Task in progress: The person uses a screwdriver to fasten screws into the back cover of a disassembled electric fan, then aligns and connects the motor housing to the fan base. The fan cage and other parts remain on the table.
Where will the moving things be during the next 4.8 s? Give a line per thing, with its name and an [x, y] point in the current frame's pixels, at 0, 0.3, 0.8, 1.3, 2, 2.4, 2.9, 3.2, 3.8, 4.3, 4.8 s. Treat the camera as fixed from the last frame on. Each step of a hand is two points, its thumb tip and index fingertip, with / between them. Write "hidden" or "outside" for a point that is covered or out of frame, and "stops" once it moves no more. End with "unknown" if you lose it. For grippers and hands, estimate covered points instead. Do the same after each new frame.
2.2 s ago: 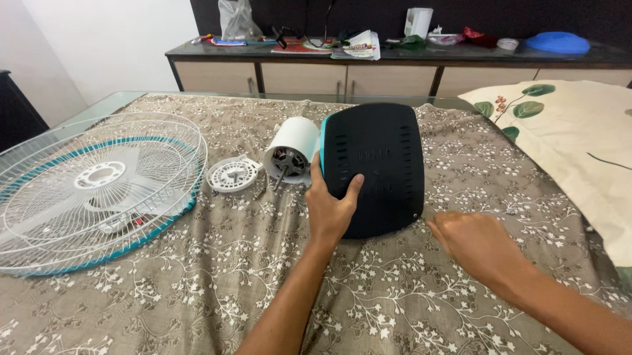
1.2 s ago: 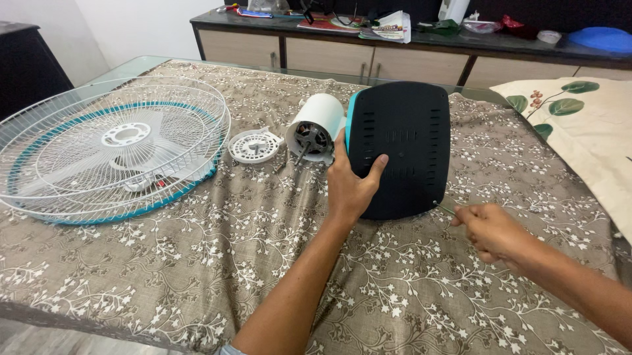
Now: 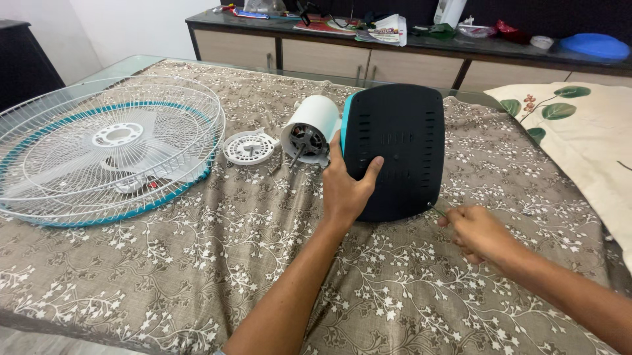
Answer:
green-handled screwdriver: [445, 215] [441, 208] [455, 219] [445, 215] [460, 218] [457, 218] [451, 214] [443, 208] [444, 214] [439, 210] [445, 210]
left hand: [379, 162]/[340, 132] [381, 161]/[341, 129] [380, 161]/[342, 131] [380, 160]/[341, 131] [380, 160]/[343, 130] [380, 160]/[343, 130] [383, 163]/[339, 133] [389, 168]/[368, 159] [391, 169]/[373, 163] stops
right hand: [448, 213]/[443, 225] [466, 217]/[454, 211] [444, 218]/[445, 219] [449, 220]/[450, 218] [455, 220]/[456, 215] [450, 221]/[454, 216] [456, 224]/[456, 215] [470, 224]/[452, 208] [451, 225]/[462, 235] [468, 226]/[443, 206] [456, 218]/[454, 216]

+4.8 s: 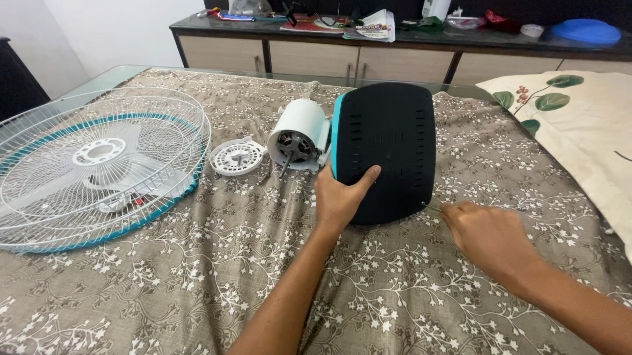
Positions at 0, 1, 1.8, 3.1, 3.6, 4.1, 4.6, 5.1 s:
green-handled screwdriver: [439, 210] [443, 209] [436, 211] [435, 207] [437, 207] [434, 206] [450, 217] [455, 189]
left hand: [379, 170]/[363, 164] [380, 170]/[363, 164] [377, 169]/[362, 159] [377, 170]/[363, 160] [378, 168]/[360, 160] [377, 168]/[362, 161] [377, 167]/[360, 162] [333, 159]/[332, 156]
right hand: [451, 218]/[449, 216] [445, 219]/[450, 215] [443, 217]/[454, 224] [444, 211]/[440, 213] [453, 217]/[458, 227] [443, 211]/[442, 218] [444, 219]/[447, 225] [439, 186]/[451, 178]

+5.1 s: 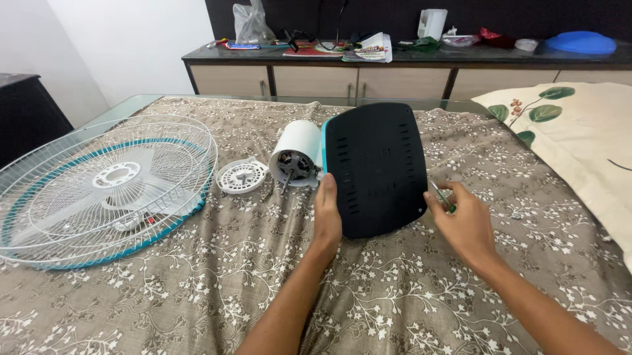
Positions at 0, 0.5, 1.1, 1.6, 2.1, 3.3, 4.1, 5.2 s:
green-handled screwdriver: [444, 200] [444, 207] [439, 214] [476, 214] [488, 231] [488, 231] [488, 231] [478, 220]
small silver screw: hidden hidden hidden hidden hidden [407, 208] [357, 237] [362, 236]
left hand: [327, 176]/[328, 173] [322, 180]/[343, 174] [317, 178]/[336, 173] [320, 178]/[339, 173] [320, 176]/[338, 172] [319, 178]/[345, 175] [329, 180]/[358, 186] [334, 182]/[353, 180]
right hand: [429, 198]/[441, 190] [419, 207]/[423, 198] [413, 210]/[429, 187] [470, 212]/[472, 207] [527, 216]/[520, 202] [411, 215]/[411, 209] [361, 243]/[359, 233] [483, 224]/[496, 212]

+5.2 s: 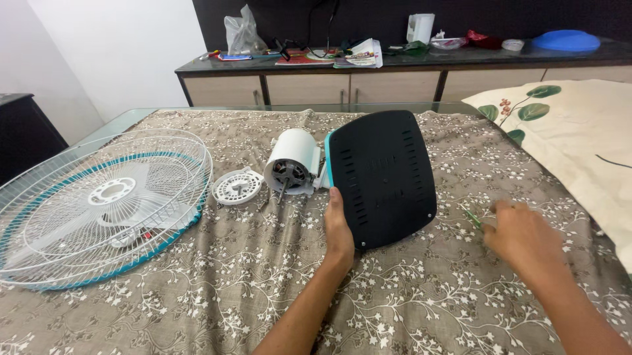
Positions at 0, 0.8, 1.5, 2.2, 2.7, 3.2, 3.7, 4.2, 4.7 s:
green-handled screwdriver: [478, 222] [408, 239] [391, 255] [388, 255] [389, 259] [387, 261] [388, 263] [388, 263] [382, 254]
right hand: [483, 226]/[496, 214] [410, 250]/[405, 233] [395, 268]/[395, 250] [394, 268]/[393, 252] [385, 272]/[394, 259] [389, 274]/[391, 256] [382, 269]/[400, 267] [390, 273]/[395, 254] [387, 271]/[390, 252]

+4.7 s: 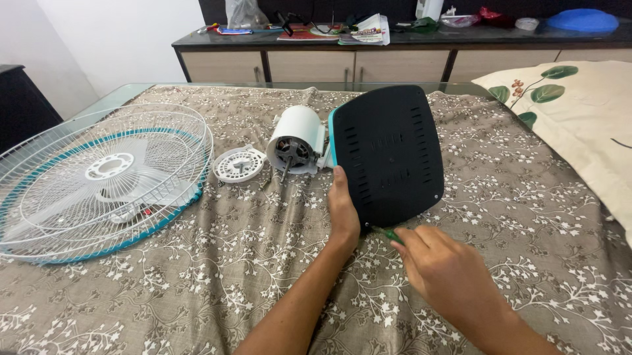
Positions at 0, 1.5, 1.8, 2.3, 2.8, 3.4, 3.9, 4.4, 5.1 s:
green-handled screwdriver: [391, 235] hidden hidden hidden hidden [375, 228] [376, 228] [377, 227] [388, 236]
left hand: [336, 169]/[362, 169] [334, 170]/[362, 169] [334, 170]/[360, 173] [332, 171]/[356, 168] [336, 170]/[352, 170] [333, 170]/[357, 172] [335, 171]/[356, 169] [338, 170]/[347, 169] [337, 171]/[360, 175]
right hand: [396, 252]/[398, 233] [397, 248]/[385, 233] [400, 240]/[394, 236] [386, 234]/[399, 232] [408, 242]/[402, 240] [379, 229]/[388, 235] [402, 248]/[399, 247] [380, 228]/[386, 243] [387, 239]/[392, 232]

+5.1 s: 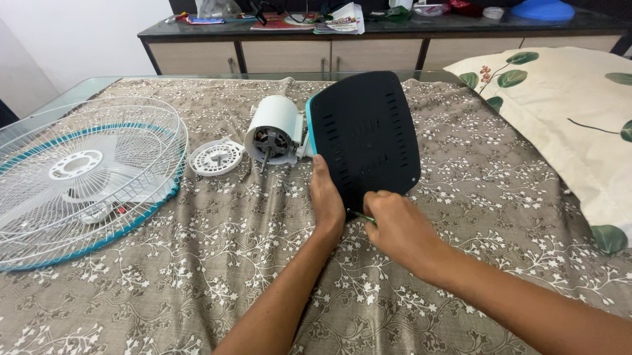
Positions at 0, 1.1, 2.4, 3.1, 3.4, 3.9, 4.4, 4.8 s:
fan base with black cover and white motor housing: [363, 140] [363, 140] [361, 140] [363, 142] [366, 145] [360, 148] [361, 152] [359, 154]
green-handled screwdriver: [367, 218] [358, 211] hidden [391, 200] [448, 171] [439, 180] stops
left hand: [315, 157]/[339, 161] [313, 156]/[333, 159] [311, 158]/[322, 156] [315, 157]/[318, 158] [318, 156]/[327, 154] [305, 156]/[314, 153] [304, 153]/[324, 149] [297, 142]/[320, 145]
right hand: [366, 221]/[371, 214] [358, 213]/[364, 219] [358, 211]/[370, 220] [402, 210]/[398, 204] [436, 168]/[440, 165] [415, 186]/[415, 181] [411, 193]/[412, 190] [422, 177]/[412, 177]

